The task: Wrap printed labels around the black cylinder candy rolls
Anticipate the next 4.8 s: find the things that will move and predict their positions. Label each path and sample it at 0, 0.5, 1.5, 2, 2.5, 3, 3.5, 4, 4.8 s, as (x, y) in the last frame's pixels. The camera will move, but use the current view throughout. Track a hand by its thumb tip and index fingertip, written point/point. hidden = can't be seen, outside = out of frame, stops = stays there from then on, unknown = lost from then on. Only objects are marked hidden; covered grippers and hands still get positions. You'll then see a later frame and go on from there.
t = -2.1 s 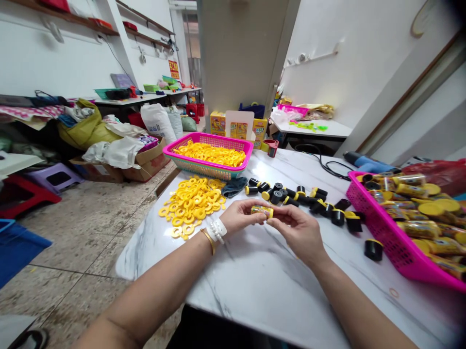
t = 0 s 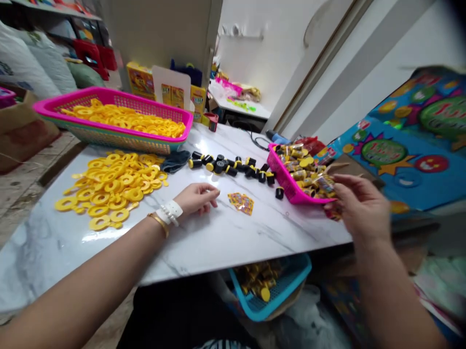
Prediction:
yellow-labeled candy roll: (328, 188) (327, 243) hidden hidden hidden hidden hidden hidden hidden
black candy roll with yellow cap: hidden hidden hidden hidden hidden (239, 161) (226, 175) (235, 166) (225, 178)
printed yellow label sleeve: hidden hidden (233, 190) (218, 185) (219, 178) (217, 190) (208, 178) (210, 177) (212, 180)
left hand: (226, 191)/(219, 194) (226, 194)/(221, 194) (229, 190)/(222, 188) (218, 181)/(211, 187) (216, 174)/(215, 182) (222, 185)/(217, 188) (208, 176)/(207, 177) (211, 175)/(205, 179) (210, 177)/(210, 178)
right hand: (330, 187)/(332, 179) (329, 246)/(327, 232) (233, 188)/(236, 191) (218, 184)/(220, 190) (223, 175)/(221, 185) (231, 173)/(232, 172) (230, 176)/(228, 169) (234, 168)/(236, 165) (224, 179)/(231, 174)

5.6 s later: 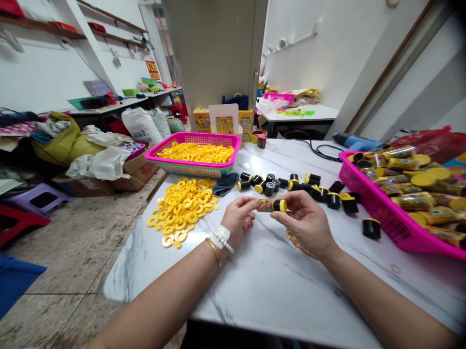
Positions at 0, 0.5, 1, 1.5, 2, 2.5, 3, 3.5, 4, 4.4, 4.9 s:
black candy roll with yellow cap: (275, 206) (261, 209) (263, 207) (269, 220) (268, 219) (264, 210) (269, 214) (265, 223) (276, 221) outside hidden
printed yellow label sleeve: (265, 206) (258, 208) (261, 206) (266, 218) (266, 217) (261, 209) (268, 213) (264, 222) (274, 220) outside hidden
black candy roll with yellow cap: (371, 229) (371, 229) (371, 229) (371, 229) (371, 229) (371, 229) (371, 229) (371, 229) (371, 229) (371, 229) (357, 224)
left hand: (263, 199)/(258, 200) (272, 213)/(266, 207) (273, 211)/(269, 199) (269, 207)/(269, 218) (265, 201)/(269, 219) (272, 212)/(269, 210) (268, 204)/(268, 214) (265, 200)/(268, 223) (276, 209)/(282, 226) (294, 230)/(284, 225) (282, 229)/(281, 228)
right hand: (272, 214)/(282, 203) (271, 215)/(267, 207) (268, 216)/(269, 208) (275, 224)/(276, 216) (272, 222)/(270, 213) (268, 212)/(267, 211) (276, 217)/(276, 213) (272, 224)/(268, 216) (289, 229)/(286, 225) outside (350, 225)/(352, 220)

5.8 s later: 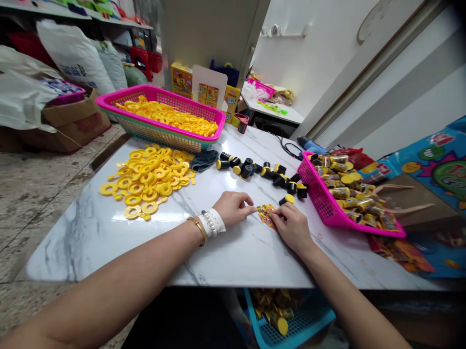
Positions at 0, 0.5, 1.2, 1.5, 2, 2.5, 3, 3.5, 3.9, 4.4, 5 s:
black candy roll with yellow cap: (287, 200) (287, 200) (287, 200) (287, 200) (283, 192) (265, 190) (265, 190) (269, 187) (266, 189) (267, 189) (251, 194)
printed yellow label sleeve: (264, 209) (251, 193) (255, 191) (251, 190) (247, 192) (246, 190) (247, 190) (246, 186) (247, 188) (254, 188) (246, 193)
left hand: (256, 209)/(254, 209) (254, 197)/(250, 200) (248, 180)/(246, 192) (254, 188)/(247, 191) (253, 190)/(244, 192) (244, 188)/(243, 187) (243, 185)/(242, 187) (243, 183)/(241, 185) (243, 184)/(239, 186) (254, 186)/(244, 177) (258, 196)/(254, 192)
right hand: (272, 213)/(273, 218) (248, 196)/(251, 189) (263, 185)/(260, 199) (250, 193)/(250, 205) (277, 194)/(277, 190) (264, 195)/(260, 185) (262, 193)/(262, 185) (267, 188)/(265, 183) (262, 191)/(262, 187) (260, 197)/(266, 185) (255, 203)/(255, 195)

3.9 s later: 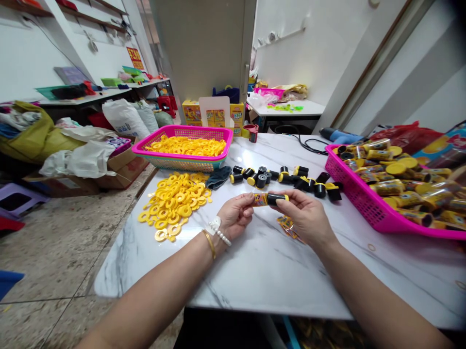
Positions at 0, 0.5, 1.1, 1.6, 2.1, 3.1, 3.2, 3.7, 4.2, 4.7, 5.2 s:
black candy roll with yellow cap: (277, 200) (277, 200) (260, 207) (262, 207) (260, 210) (263, 203) (267, 205) (272, 205) (267, 214) (264, 214) (263, 221)
printed yellow label sleeve: (260, 200) (266, 199) (258, 206) (260, 206) (260, 208) (260, 201) (262, 204) (263, 204) (265, 211) (264, 211) (262, 217)
left hand: (255, 196)/(252, 198) (264, 198)/(256, 188) (269, 208)/(269, 202) (272, 207)/(266, 206) (273, 214)/(273, 205) (269, 205)/(263, 204) (269, 204)/(261, 209) (271, 206)/(266, 204) (266, 200)/(261, 210) stops
right hand: (275, 201)/(275, 196) (273, 208)/(278, 194) (269, 215)/(267, 207) (269, 215)/(271, 204) (266, 212)/(269, 209) (267, 209)/(267, 207) (268, 210)/(268, 208) (267, 215)/(266, 195) (269, 216)/(268, 207) (272, 217)/(272, 213) (270, 218)/(267, 213)

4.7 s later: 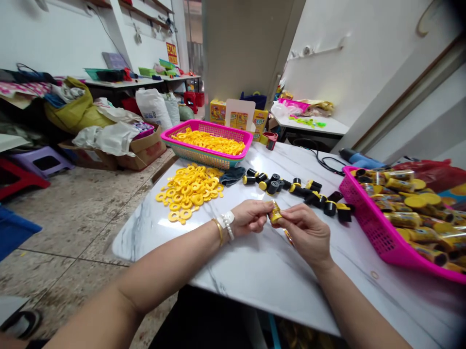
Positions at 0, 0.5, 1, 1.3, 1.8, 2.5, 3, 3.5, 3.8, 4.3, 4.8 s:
black candy roll with yellow cap: (275, 214) (273, 220) (271, 217) (276, 239) outside hidden hidden hidden hidden hidden hidden
printed yellow label sleeve: (275, 212) (272, 218) (268, 215) (275, 235) outside hidden hidden hidden hidden hidden hidden
left hand: (279, 203)/(273, 214) (278, 199)/(273, 215) (276, 207)/(270, 215) (292, 234)/(281, 241) (293, 230)/(281, 231) (298, 231)/(298, 227) (290, 206)/(292, 206) (295, 205)/(288, 190) (296, 196)/(285, 206) (298, 192)/(286, 205) (302, 196)/(288, 203)
right hand: (280, 220)/(282, 216) (279, 220)/(277, 215) (271, 227)/(265, 212) (293, 273)/(286, 250) outside/(315, 342) (314, 187)/(300, 194) (297, 198)/(285, 196) (299, 199)/(295, 206) (297, 198)/(292, 210) (304, 199)/(300, 212) (302, 200)/(293, 210)

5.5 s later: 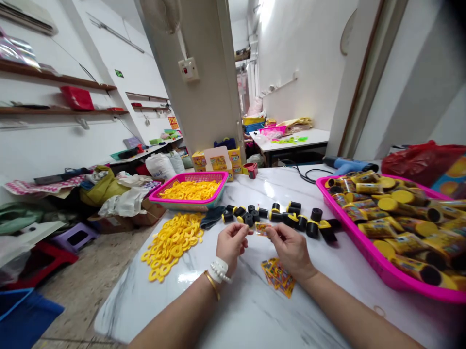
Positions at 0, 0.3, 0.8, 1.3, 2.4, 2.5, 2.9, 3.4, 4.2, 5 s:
printed yellow label sleeve: (262, 229) (261, 232) (260, 233) (260, 232) (260, 233) (260, 235) (257, 235) (263, 247) (253, 232) (250, 231)
black candy roll with yellow cap: hidden hidden hidden hidden hidden hidden hidden (286, 222) (269, 240) (265, 232)
left hand: (250, 225)/(248, 231) (254, 229)/(252, 232) (253, 227)/(249, 233) (256, 230)/(253, 233) (258, 233)/(256, 236) (259, 234)/(256, 236) (256, 231)/(253, 239) (263, 237)/(262, 244) (253, 230)/(251, 230) (246, 227)/(247, 229)
right hand: (267, 229)/(269, 240) (266, 230)/(269, 240) (265, 231)/(267, 240) (264, 231)/(267, 240) (263, 233)/(268, 241) (262, 235)/(266, 241) (269, 225)/(271, 222) (289, 218)/(293, 219) (286, 214)/(287, 202) (266, 222)/(265, 223)

